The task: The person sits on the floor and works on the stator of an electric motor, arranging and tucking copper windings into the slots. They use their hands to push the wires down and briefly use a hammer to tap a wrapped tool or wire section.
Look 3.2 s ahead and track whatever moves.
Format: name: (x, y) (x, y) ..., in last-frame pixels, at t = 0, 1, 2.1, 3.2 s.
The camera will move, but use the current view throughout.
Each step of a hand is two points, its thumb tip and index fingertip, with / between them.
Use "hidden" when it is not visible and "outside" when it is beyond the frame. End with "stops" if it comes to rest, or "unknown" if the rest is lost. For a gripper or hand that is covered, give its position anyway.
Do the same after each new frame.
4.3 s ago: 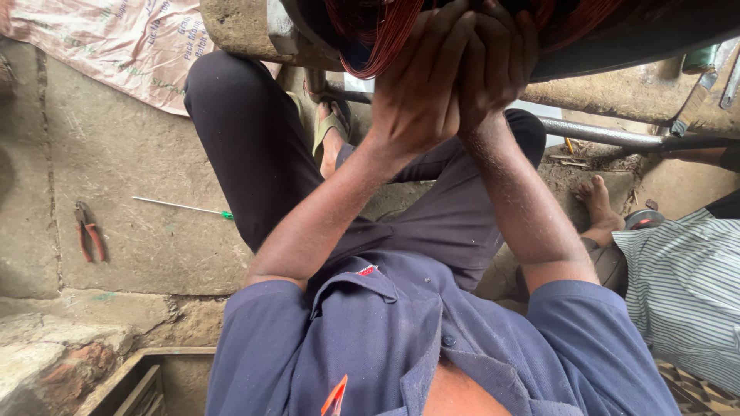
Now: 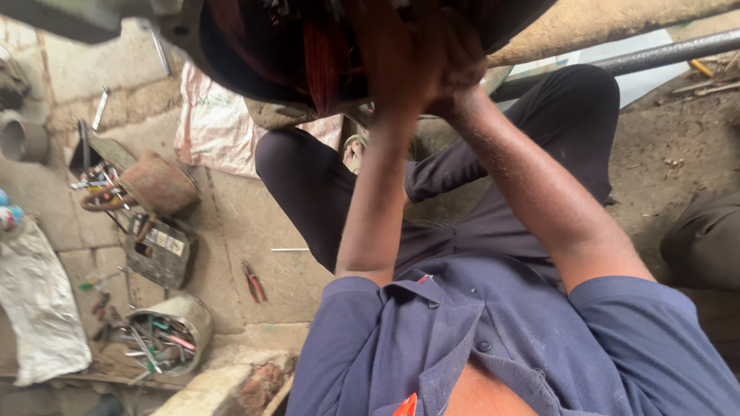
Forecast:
copper wire coil bundle: (325, 64) (358, 75) (362, 74) (352, 85)
left hand: outside (408, 78)/(379, 47) (404, 60)/(402, 53) (395, 84)/(394, 65)
right hand: (401, 48)/(408, 20) (393, 54)/(404, 30) (413, 50)/(428, 28) (411, 71)/(428, 13)

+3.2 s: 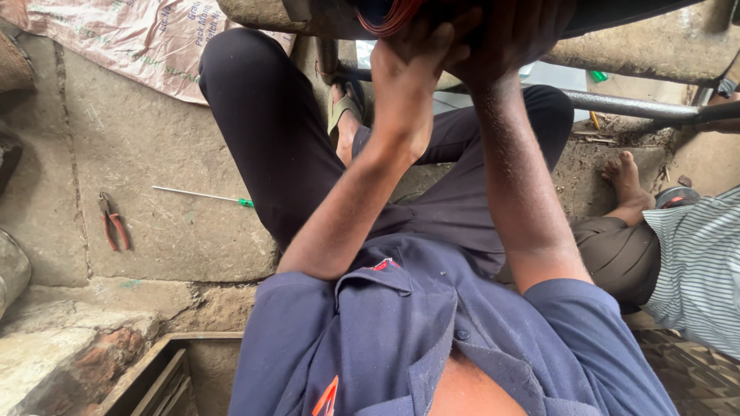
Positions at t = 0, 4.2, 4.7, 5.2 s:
copper wire coil bundle: (390, 16) hidden hidden (390, 44)

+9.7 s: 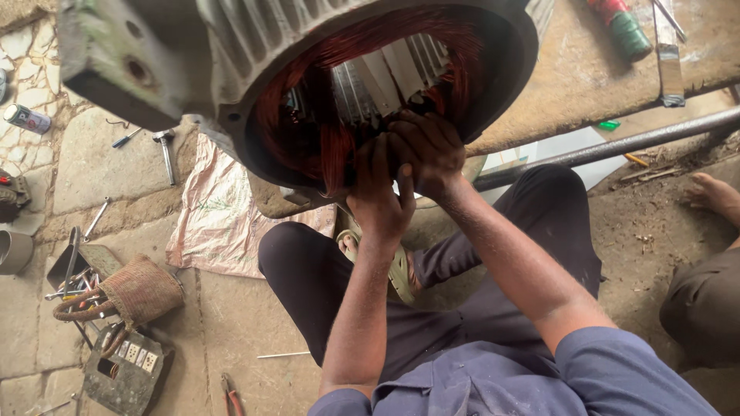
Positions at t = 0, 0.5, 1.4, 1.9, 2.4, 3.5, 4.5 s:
copper wire coil bundle: (336, 156) (337, 158) (338, 148) (347, 145) (341, 146) (346, 137) (339, 154)
left hand: (406, 161)/(384, 136) (406, 167)/(382, 140) (385, 169)/(363, 144) (416, 154)/(402, 147) (404, 155)/(388, 149) (387, 165)/(348, 145) (386, 176)/(339, 155)
right hand: (393, 146)/(391, 130) (390, 147)/(389, 134) (375, 154)/(380, 138) (386, 148)/(396, 140) (371, 148)/(384, 135) (398, 132)/(401, 104) (373, 146)/(373, 125)

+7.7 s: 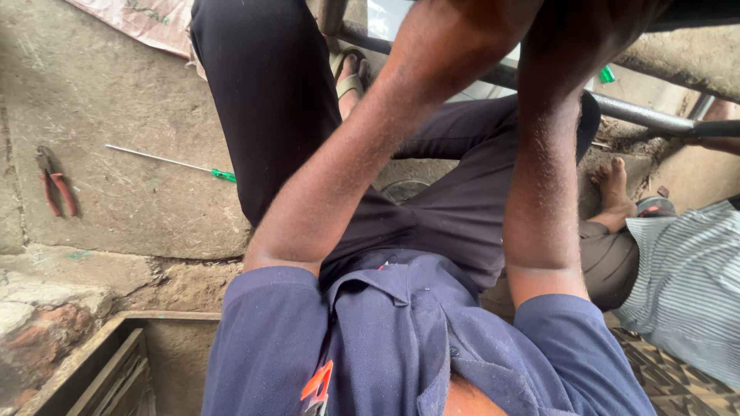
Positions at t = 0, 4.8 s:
left hand: (506, 0)/outside outside
right hand: outside (538, 20)/(537, 1)

